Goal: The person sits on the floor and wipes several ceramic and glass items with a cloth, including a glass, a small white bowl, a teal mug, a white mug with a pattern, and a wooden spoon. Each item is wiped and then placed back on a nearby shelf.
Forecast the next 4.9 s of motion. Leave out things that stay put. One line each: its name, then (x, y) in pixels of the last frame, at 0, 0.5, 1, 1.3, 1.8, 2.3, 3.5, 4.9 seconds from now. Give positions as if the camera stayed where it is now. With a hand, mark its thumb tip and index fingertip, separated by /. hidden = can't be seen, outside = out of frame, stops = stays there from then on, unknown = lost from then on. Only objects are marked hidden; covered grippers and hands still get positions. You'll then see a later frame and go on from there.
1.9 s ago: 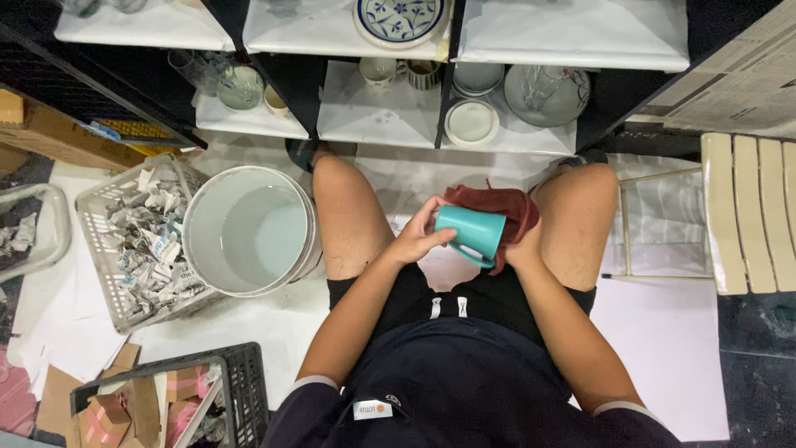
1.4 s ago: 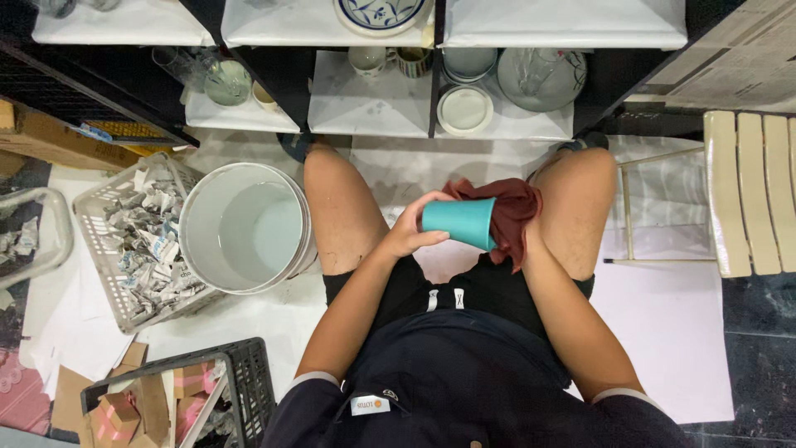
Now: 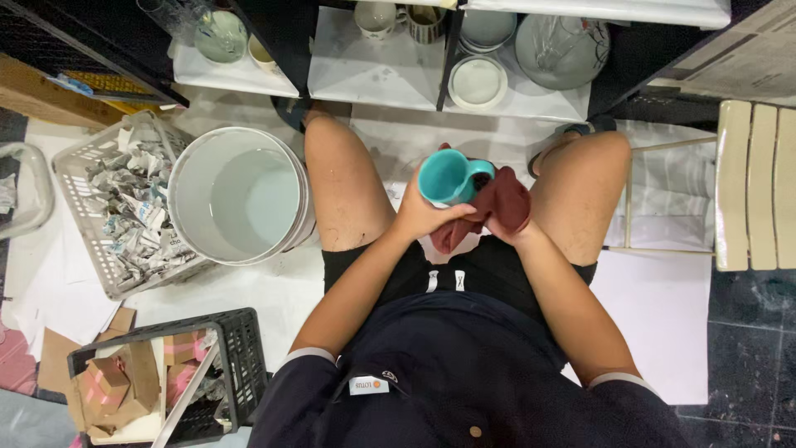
teal mug: (448, 180) (462, 179) (448, 192) (456, 188) (459, 188) (461, 189) (417, 166) (446, 172)
maroon cloth: (498, 202) (501, 207) (488, 206) (500, 192) (497, 200) (501, 203) (474, 196) (480, 190)
left hand: (471, 210)/(452, 160) (452, 212)/(434, 150) (443, 215)/(430, 188) (442, 204)/(442, 196) (451, 218)/(437, 171) (453, 215)/(438, 185) (449, 187)/(433, 163) (429, 200)/(428, 168)
right hand: (470, 210)/(470, 186) (465, 202)/(460, 187) (455, 213)/(460, 186) (463, 211)/(466, 164) (466, 200)/(467, 165) (458, 206)/(465, 172) (456, 187)/(458, 161) (502, 163)/(478, 170)

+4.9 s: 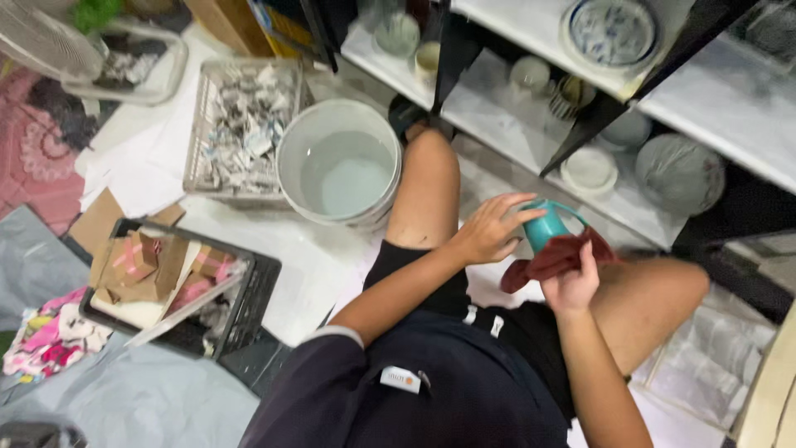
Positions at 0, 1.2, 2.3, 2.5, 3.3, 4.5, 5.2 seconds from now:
teal mug: (544, 225) (517, 245) (490, 228) (483, 225) (500, 233) (483, 198) (485, 204)
maroon cloth: (557, 258) (512, 276) (581, 252) (525, 251) (518, 261) (486, 222) (486, 237)
left hand: (518, 239)/(543, 212) (510, 220)/(521, 215) (470, 203)/(497, 188) (474, 203)/(510, 199) (481, 211)/(508, 199) (470, 191)/(497, 190) (471, 196)/(498, 195)
right hand: (591, 245)/(565, 240) (488, 286)/(502, 257) (573, 294)/(562, 251) (492, 288)/(516, 233) (467, 281)/(502, 221) (503, 249)/(503, 234) (510, 269)/(509, 252)

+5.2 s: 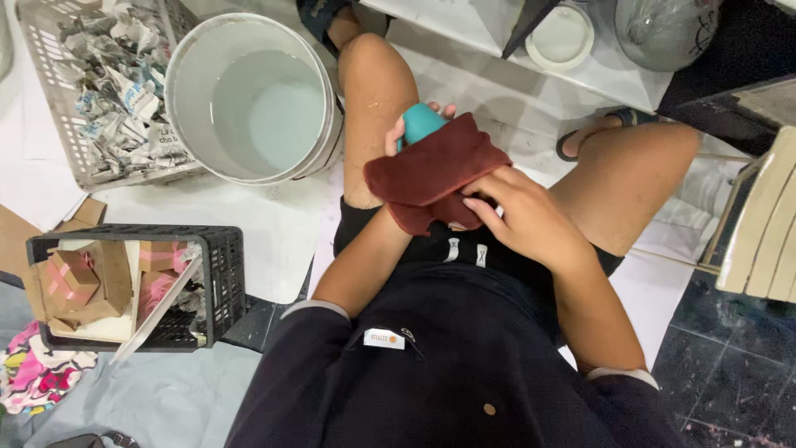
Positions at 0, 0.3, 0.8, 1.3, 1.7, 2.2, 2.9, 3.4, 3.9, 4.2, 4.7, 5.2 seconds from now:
teal mug: (424, 124) (439, 133) (476, 163) (513, 171) (514, 225) (546, 89) hidden hidden hidden hidden hidden hidden
maroon cloth: (435, 172) (433, 179) (477, 222) (548, 214) (555, 218) (654, 147) (584, 166) (575, 170) (568, 171) (563, 157) (545, 111) (521, 94)
left hand: (404, 119)/(436, 106) (415, 123)/(444, 112) (452, 142)/(481, 125) (506, 172)/(521, 129) (527, 237)/(520, 219) (566, 77)/(562, 54) outside outside outside (572, 33)/(580, 21) outside outside
right hand: (472, 202)/(466, 182) (458, 186)/(456, 174) (454, 211)/(458, 180) (512, 196)/(507, 176) (525, 220)/(516, 207) (644, 159)/(632, 140) (583, 159)/(572, 148) (576, 157)/(562, 150) (571, 154)/(552, 150) (563, 155)/(540, 154) (522, 109)/(503, 110) (500, 79)/(482, 88)

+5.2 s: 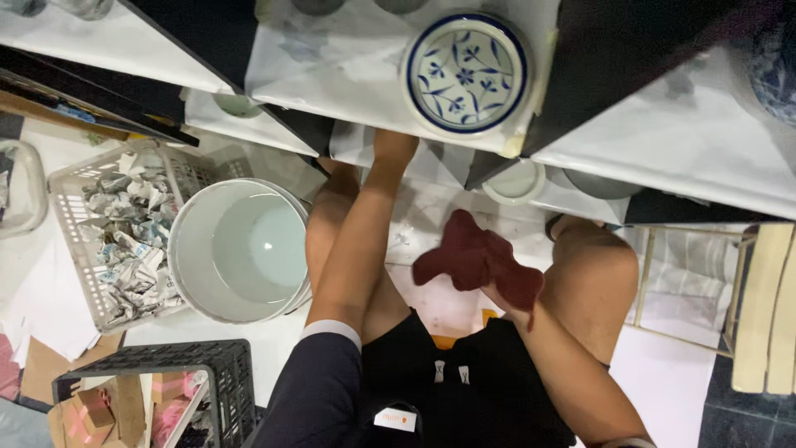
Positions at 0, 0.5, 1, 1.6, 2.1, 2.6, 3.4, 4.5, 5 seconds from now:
maroon cloth: (479, 263) (497, 247) (373, 391) outside (433, 361) (498, 312) (497, 302) (523, 303) (496, 314)
white cup with colorful pattern: hidden (406, 160) (249, 256) (226, 310) (401, 321) (466, 280) (458, 293) (452, 271) (473, 300)
left hand: (418, 117)/(415, 111) (409, 153)/(394, 152) (226, 269)/(240, 265) (190, 315)/(210, 293) (375, 275)/(401, 290) (435, 274)/(460, 261) (458, 333)/(460, 286) (427, 274)/(441, 247) (474, 327)/(481, 292)
right hand: (455, 257)/(446, 252) (533, 243)/(493, 249) (398, 375)/(357, 401) outside/(269, 447) (395, 365)/(397, 345) (465, 316)/(465, 304) (476, 306)/(475, 274) (503, 298)/(486, 278) (477, 286)/(458, 282)

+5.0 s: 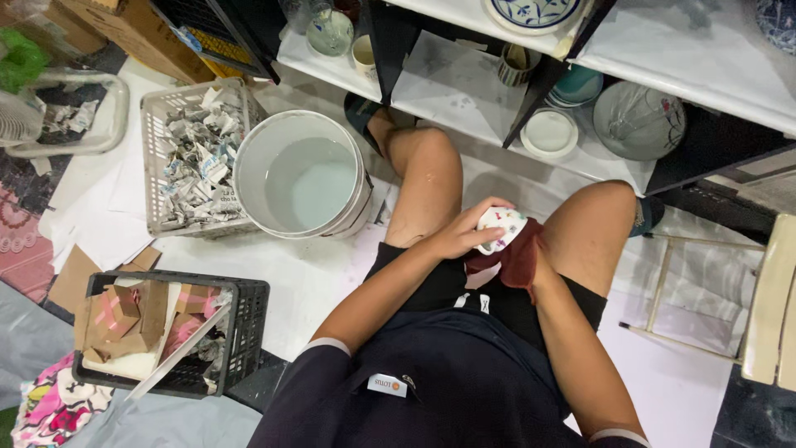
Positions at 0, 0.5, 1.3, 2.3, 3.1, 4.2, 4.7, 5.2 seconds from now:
maroon cloth: (516, 258) (522, 260) (533, 226) (494, 238) (505, 248) (542, 249) (526, 243) (513, 250)
white cup with colorful pattern: (500, 229) (500, 236) (478, 196) (453, 206) (467, 229) (513, 221) (494, 216) (482, 220)
left hand: (503, 233)/(513, 208) (497, 253)/(511, 209) (451, 180)/(476, 179) (453, 205)/(465, 178) (463, 205)/(484, 220) (486, 234)/(490, 206) (472, 195)/(497, 222) (477, 222)/(478, 210)
right hand: (503, 228)/(485, 225) (509, 247)/(504, 224) (499, 227)/(503, 216) (473, 225)/(471, 217) (458, 251)/(469, 218) (508, 243)/(507, 229) (485, 240)/(490, 217) (482, 239)/(480, 231)

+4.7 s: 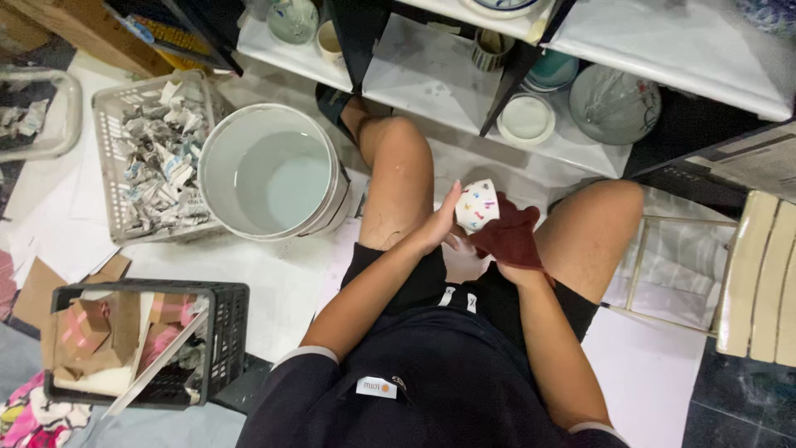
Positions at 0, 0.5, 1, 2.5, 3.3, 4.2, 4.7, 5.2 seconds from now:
maroon cloth: (510, 234) (498, 241) (495, 242) (495, 223) (506, 227) (493, 233) (504, 224) (491, 230)
white cup with colorful pattern: (476, 207) (465, 212) (459, 233) (458, 198) (479, 197) (458, 199) (471, 188) (451, 207)
left hand: (454, 185)/(481, 211) (460, 214)/(461, 200) (472, 261)/(471, 211) (464, 221)/(458, 172) (456, 214)/(462, 174) (461, 223)/(456, 173) (431, 174)/(465, 187) (430, 195)/(449, 217)
right hand: (469, 234)/(473, 210) (466, 233)/(464, 224) (471, 261)/(475, 252) (451, 231)/(458, 185) (461, 229)/(486, 190) (439, 224)/(462, 173) (449, 218)/(472, 185) (441, 232)/(462, 175)

